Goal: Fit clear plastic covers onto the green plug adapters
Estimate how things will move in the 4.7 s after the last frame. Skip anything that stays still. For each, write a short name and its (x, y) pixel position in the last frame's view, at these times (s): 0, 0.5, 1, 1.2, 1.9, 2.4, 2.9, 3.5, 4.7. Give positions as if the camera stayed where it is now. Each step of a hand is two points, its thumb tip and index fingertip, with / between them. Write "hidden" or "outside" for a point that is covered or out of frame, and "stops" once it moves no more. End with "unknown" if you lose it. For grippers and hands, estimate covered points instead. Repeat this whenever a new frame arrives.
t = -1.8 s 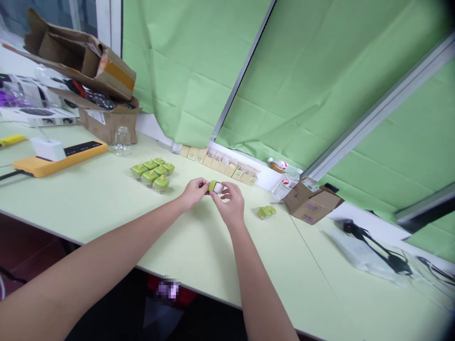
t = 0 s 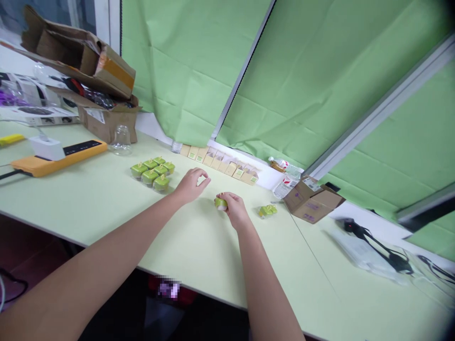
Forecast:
green plug adapter: (221, 203) (217, 195) (213, 201) (213, 203) (245, 207) (257, 204) stops
clear plastic cover: (201, 181) (211, 201) (210, 202) (210, 203) hidden hidden hidden hidden hidden
green plug adapter: (161, 182) (161, 182) (161, 182) (161, 182) (161, 182) (161, 182) (161, 182) hidden (210, 204)
left hand: (210, 184)/(209, 181) (212, 210)/(215, 196) (214, 212)/(217, 197) (213, 213)/(217, 198) (213, 208)/(216, 195) (212, 208)/(217, 197) (208, 193)/(213, 190) (177, 171)/(179, 173) (217, 198)/(217, 192)
right hand: (219, 195)/(218, 197) (221, 190)/(219, 189) (216, 197)/(214, 195) (216, 198)/(214, 198) (251, 201)/(248, 203) (265, 200)/(266, 201) (224, 196)/(223, 197) (222, 205)/(219, 205) (214, 196)/(212, 196)

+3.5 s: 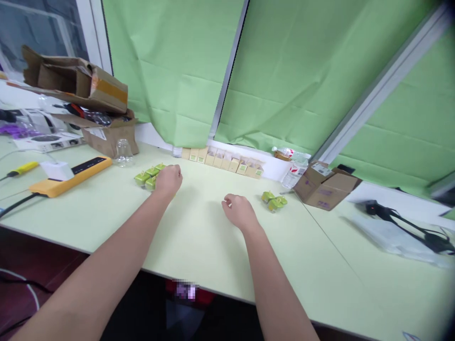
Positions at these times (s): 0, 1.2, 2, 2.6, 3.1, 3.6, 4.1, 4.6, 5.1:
green plug adapter: hidden (214, 203) (228, 194) (222, 196) (220, 198) (217, 199) (217, 196) (214, 194) (211, 193)
clear plastic cover: hidden (213, 195) (202, 187) (199, 190) stops
left hand: (179, 175)/(181, 176) (219, 196)/(220, 190) (204, 191)/(206, 177) (217, 204)/(227, 193) (218, 205)/(234, 193) (216, 206)/(229, 194) (214, 204)/(224, 193) (215, 195)/(221, 191) (215, 195)/(217, 191)
right hand: (226, 203)/(223, 203) (217, 195)/(215, 195) (222, 195)/(227, 191) (220, 198)/(219, 195) (219, 198)/(217, 195) (221, 200)/(218, 201) (222, 202)/(216, 201) (223, 200)/(216, 197) (224, 199)/(228, 194)

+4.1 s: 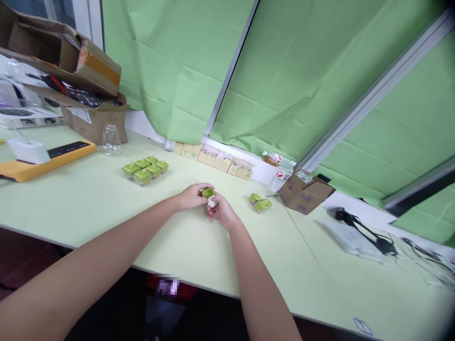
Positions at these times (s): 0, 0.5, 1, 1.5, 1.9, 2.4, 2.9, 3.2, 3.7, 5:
small white insert: (212, 202) (213, 201) (219, 195) (213, 197) hidden hidden hidden hidden hidden (211, 201)
left hand: (205, 201)/(215, 191) (206, 192)/(212, 189) (206, 192)/(208, 189) (201, 196)/(210, 190) (206, 200)/(218, 183) (207, 198)/(214, 180) (210, 194)/(212, 188) (211, 196)/(215, 188) (211, 196)/(218, 188) (199, 194)/(202, 191)
right hand: (212, 199)/(207, 198) (214, 197)/(207, 194) (215, 196)/(219, 192) (211, 202)/(212, 193) (212, 192)/(209, 189) (209, 194)/(209, 194) (214, 193)/(213, 192) (214, 195)/(211, 193) (215, 194)/(212, 196) (224, 189)/(223, 189)

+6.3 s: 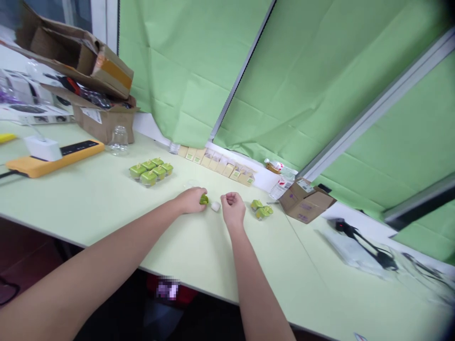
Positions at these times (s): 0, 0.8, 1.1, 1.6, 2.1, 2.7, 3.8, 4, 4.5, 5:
green plug adapter: (204, 200) (213, 198) (215, 200) (216, 201) (215, 196) (218, 197) stops
left hand: (206, 206)/(209, 195) (213, 201)/(224, 193) (214, 201)/(226, 194) (213, 202)/(226, 196) (213, 199)/(225, 190) (214, 200)/(228, 193) (221, 205)/(231, 196) (220, 204)/(230, 194) (219, 204)/(231, 196) (220, 207)/(226, 194)
right hand: (225, 195)/(227, 196) (220, 196)/(217, 196) (220, 197)/(217, 198) (218, 198)/(215, 202) (221, 195)/(217, 191) (220, 194)/(224, 193) (221, 195)/(221, 197) (220, 195)/(220, 196) (220, 197)/(220, 194) (216, 198)/(215, 199)

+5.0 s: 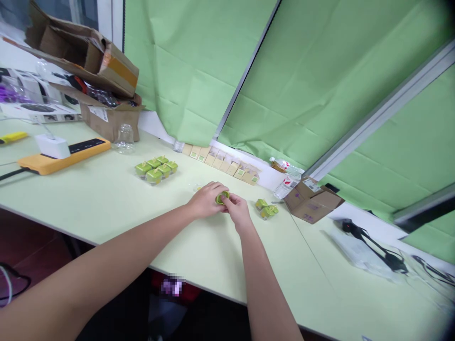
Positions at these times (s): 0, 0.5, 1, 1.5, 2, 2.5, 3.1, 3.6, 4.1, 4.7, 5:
green plug adapter: (223, 197) (211, 189) (211, 193) (213, 198) hidden hidden (210, 195) (210, 196) (209, 200) (208, 200) (209, 197)
small white insert: hidden (221, 204) (223, 195) (217, 196) (213, 200) (214, 198) stops
left hand: (223, 206)/(230, 193) (215, 194)/(218, 187) (211, 197)/(217, 190) (214, 202)/(220, 195) (214, 206)/(220, 195) (216, 206)/(220, 191) (215, 202)/(219, 189) (214, 204)/(214, 198) (213, 206)/(211, 202) (212, 206)/(213, 201) (213, 203)/(214, 198)
right hand: (220, 196)/(219, 197) (220, 204)/(222, 199) (222, 197)/(227, 189) (216, 199)/(218, 190) (211, 203)/(213, 191) (212, 204)/(213, 195) (214, 201)/(217, 193) (214, 202)/(215, 193) (212, 204)/(211, 196) (212, 205)/(214, 199) (213, 201)/(220, 193)

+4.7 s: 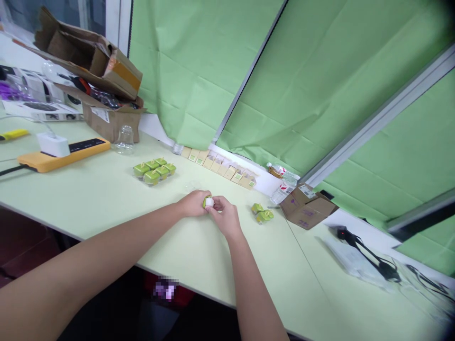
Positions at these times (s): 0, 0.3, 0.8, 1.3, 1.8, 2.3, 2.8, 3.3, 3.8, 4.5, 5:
green plug adapter: (205, 203) (206, 199) (206, 199) (209, 200) (215, 198) (224, 199) (230, 199) (228, 200) (226, 201) (224, 198) (211, 204)
small white insert: (209, 202) (211, 199) (211, 197) (212, 198) (214, 198) (219, 201) (225, 201) (223, 201) (221, 202) hidden hidden
clear plastic cover: (192, 187) (192, 187) (192, 187) (192, 187) (192, 187) (192, 187) (192, 187) (192, 187) (192, 187) (208, 197) (209, 205)
left hand: (208, 209)/(209, 204) (209, 206)/(210, 201) (210, 205)/(214, 196) (216, 204)/(216, 198) (223, 206)/(225, 189) (224, 209)/(230, 193) (219, 202)/(219, 190) (220, 201)/(220, 193) (215, 202)/(219, 195) (209, 205)/(211, 189) (213, 215)/(218, 200)
right hand: (208, 207)/(210, 202) (209, 204)/(216, 195) (211, 203)/(214, 198) (226, 197)/(226, 200) (220, 195)/(212, 196) (224, 197)/(223, 197) (230, 197)/(228, 196) (230, 198)/(228, 197) (228, 199)/(226, 197) (233, 194)/(228, 194) (215, 200)/(211, 201)

